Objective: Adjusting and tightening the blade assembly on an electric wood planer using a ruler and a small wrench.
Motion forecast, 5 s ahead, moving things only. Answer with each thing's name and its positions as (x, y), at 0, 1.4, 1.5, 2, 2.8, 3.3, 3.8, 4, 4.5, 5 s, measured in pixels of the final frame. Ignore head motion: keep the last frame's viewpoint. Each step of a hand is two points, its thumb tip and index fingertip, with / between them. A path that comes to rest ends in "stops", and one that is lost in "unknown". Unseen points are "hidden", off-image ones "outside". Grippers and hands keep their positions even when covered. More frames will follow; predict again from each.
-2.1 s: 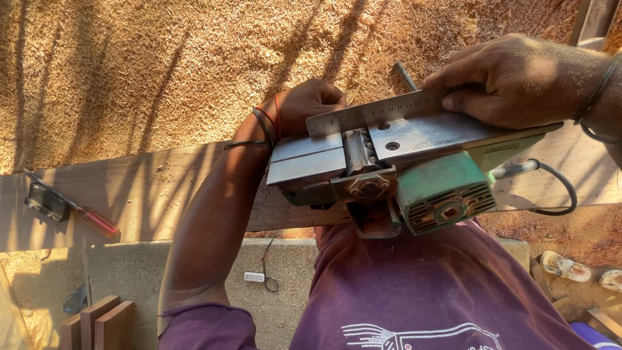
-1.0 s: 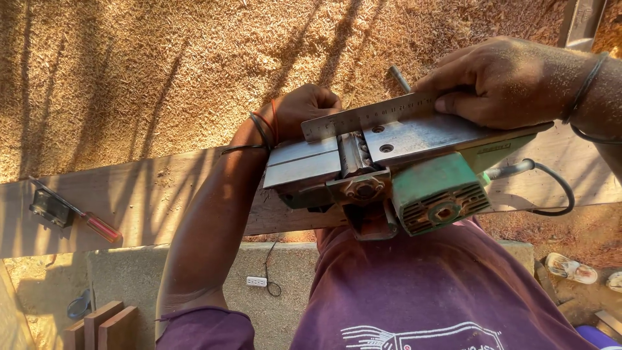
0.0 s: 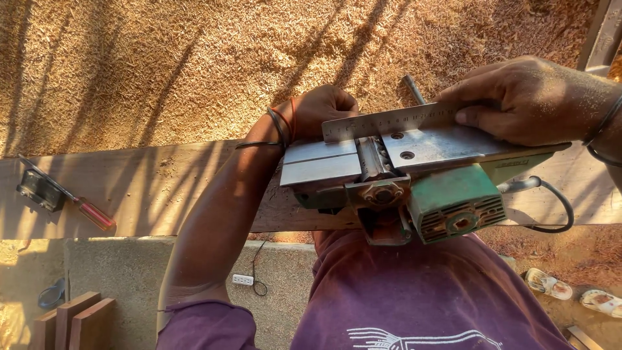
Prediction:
steel try square ruler: (394, 120) (396, 119) (395, 120) (399, 120) (403, 117) (395, 119) (408, 144) stops
right hand: (455, 122)/(437, 105) (459, 120)/(436, 107) (460, 120)/(438, 109) (458, 122)/(436, 107) (462, 117)/(438, 104) (461, 121)/(440, 107) (486, 141)/(458, 121) (484, 142)/(457, 122) stops

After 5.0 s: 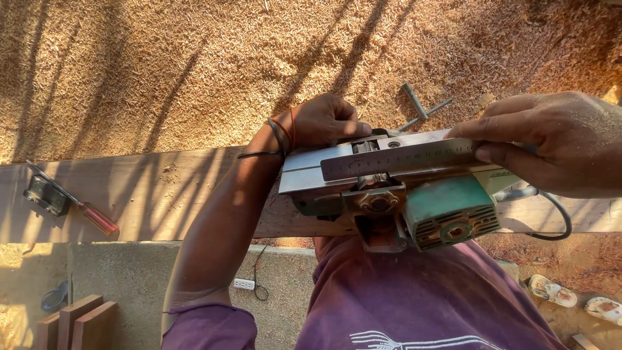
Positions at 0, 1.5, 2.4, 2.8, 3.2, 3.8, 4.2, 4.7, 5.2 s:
green electric wood planer: (404, 186) (402, 187) (393, 182) (391, 182) (394, 184) (404, 181) (417, 178) (413, 176) (415, 172)
steel try square ruler: (402, 158) (400, 160) (411, 156) (409, 156) (409, 155) (413, 108) (393, 24) (408, 41) (408, 41)
small T-handle socket wrench: (420, 115) (420, 115) (420, 115) (420, 115) (420, 115) (420, 115) (420, 115) (410, 109) (432, 59)
left hand: (369, 130)/(346, 142) (372, 131)/(342, 141) (371, 128)/(348, 135) (369, 127)/(346, 134) (371, 129)/(345, 137) (366, 129)/(358, 137) (366, 127)/(367, 134) (368, 134)/(352, 142) (367, 133)/(351, 144)
right hand: (478, 159)/(452, 133) (479, 164)/(449, 139) (486, 164)/(455, 139) (485, 161)/(452, 137) (485, 163)/(452, 139) (490, 120)/(463, 98) (423, 41)/(412, 31) (431, 116)/(411, 98) (442, 86)/(439, 73)

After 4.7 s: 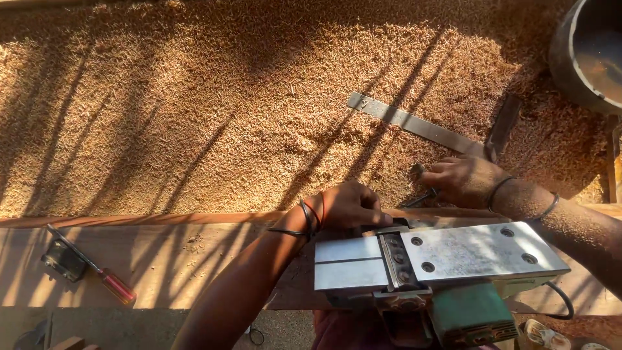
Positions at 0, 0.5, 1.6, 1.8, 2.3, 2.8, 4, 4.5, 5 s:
small T-handle socket wrench: (422, 192) (451, 164) (431, 273) (431, 272) (419, 269) (413, 264) (413, 231) (400, 230) (391, 232)
right hand: (438, 197)/(420, 177) (455, 182)/(453, 169) (449, 277)/(416, 264) (449, 279)/(415, 267) (442, 289)/(418, 263) (422, 263)/(427, 269) (432, 232)/(396, 233) (424, 243)/(406, 232) (406, 234)/(407, 225)

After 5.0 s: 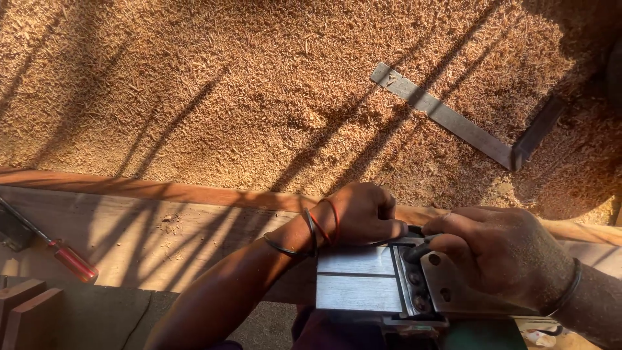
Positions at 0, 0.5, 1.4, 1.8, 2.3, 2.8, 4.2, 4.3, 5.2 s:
green electric wood planer: (442, 294) (448, 294) (437, 299) (435, 299) (438, 296) (440, 293) (433, 295) stops
small T-handle socket wrench: (422, 250) (428, 247) (448, 298) (457, 309) (460, 305) (443, 291) (428, 251) (428, 251) (412, 247)
left hand: (402, 231)/(379, 228) (403, 265)/(395, 230) (381, 346)/(379, 230) (379, 343)/(372, 239) (385, 341)/(376, 237) (388, 333)/(374, 241) (381, 341)/(368, 246) (381, 341)/(368, 243) (376, 341)/(370, 249)
right hand: (432, 249)/(430, 236) (444, 240)/(433, 237) (468, 315)/(443, 297) (475, 335)/(434, 309) (481, 316)/(439, 302) (463, 300)/(437, 284) (450, 270)/(411, 251) (452, 271)/(412, 253) (421, 236)/(415, 246)

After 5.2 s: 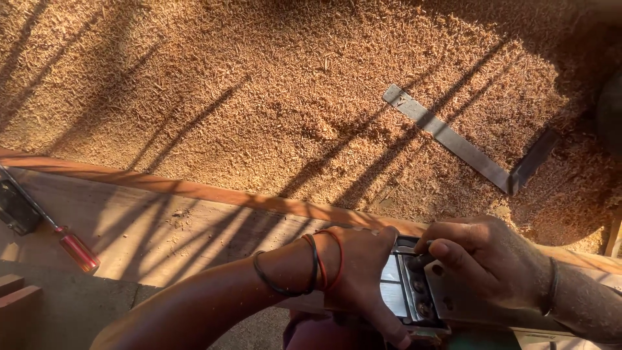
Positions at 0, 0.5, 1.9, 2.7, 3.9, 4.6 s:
small T-handle socket wrench: (426, 259) (431, 260) (436, 260) (435, 260) (453, 319) (437, 302)
left hand: (396, 345)/(383, 259) (400, 343)/(385, 257) (410, 341)/(378, 255) (409, 343)/(381, 257) (388, 349)/(379, 248) (389, 346)/(375, 251)
right hand: (437, 247)/(426, 259) (439, 241)/(425, 247) (437, 234)/(436, 241) (442, 233)/(438, 244) (490, 346)/(449, 307) (458, 296)/(434, 296)

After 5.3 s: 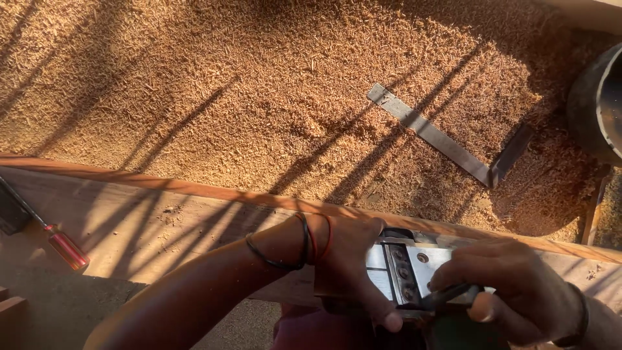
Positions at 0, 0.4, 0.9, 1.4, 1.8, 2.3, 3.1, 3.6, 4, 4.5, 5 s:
green electric wood planer: (430, 289) (430, 281) (423, 284) (426, 284) (424, 279) (424, 287) (416, 280) stops
steel try square ruler: (440, 141) (440, 141) (437, 135) (491, 108) (551, 134) (449, 231) (439, 244) (437, 246) stops
small T-handle socket wrench: (449, 295) (431, 187) (436, 178) stops
left hand: (385, 318)/(377, 245) (388, 223)/(376, 224) (393, 229)/(368, 230) (393, 227)/(370, 227) (392, 224)/(370, 225) (387, 222)/(373, 224) (374, 212)/(368, 214) stops
right hand: (481, 276)/(445, 269) (434, 159)/(428, 170) (452, 165)/(463, 151) (478, 157)/(474, 138) (525, 168)/(516, 163) (489, 247)/(477, 226) (479, 252)/(468, 233) stops

